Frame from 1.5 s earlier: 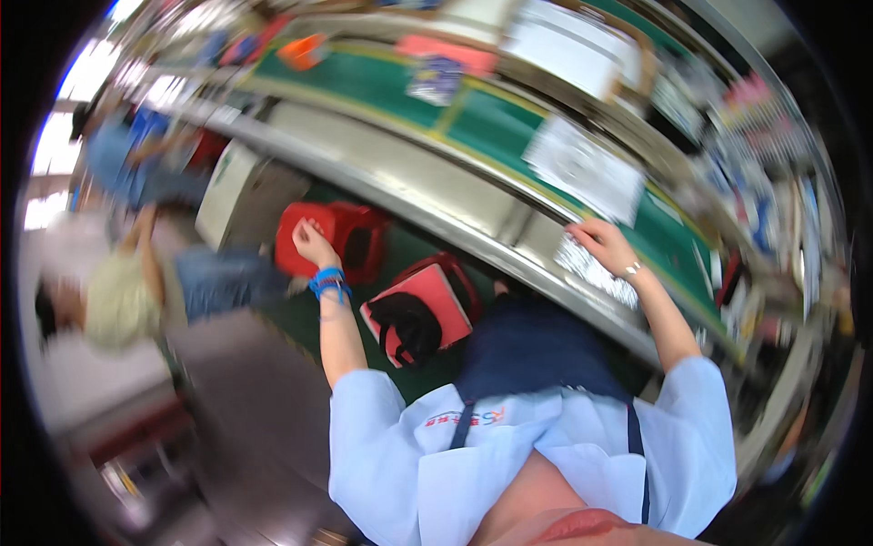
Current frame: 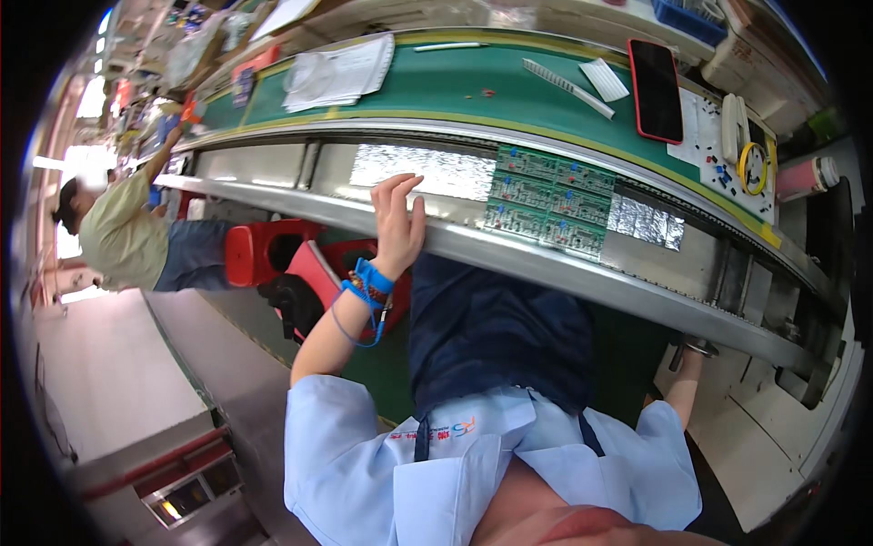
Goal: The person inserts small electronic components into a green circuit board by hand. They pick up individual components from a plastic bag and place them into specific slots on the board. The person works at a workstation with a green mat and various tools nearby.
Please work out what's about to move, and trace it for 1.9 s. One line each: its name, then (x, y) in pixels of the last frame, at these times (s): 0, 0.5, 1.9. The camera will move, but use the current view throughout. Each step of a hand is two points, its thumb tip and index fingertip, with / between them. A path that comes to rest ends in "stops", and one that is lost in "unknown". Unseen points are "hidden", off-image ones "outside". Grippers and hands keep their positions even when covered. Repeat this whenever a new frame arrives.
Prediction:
metal crank handwheel: (693, 347) (689, 325) (691, 343)
left hand: (418, 201)/(419, 179) (409, 197)/(410, 183) (467, 93)/(460, 89)
right hand: (705, 336)/(701, 334) (694, 290)/(689, 290) (761, 335)/(759, 321)

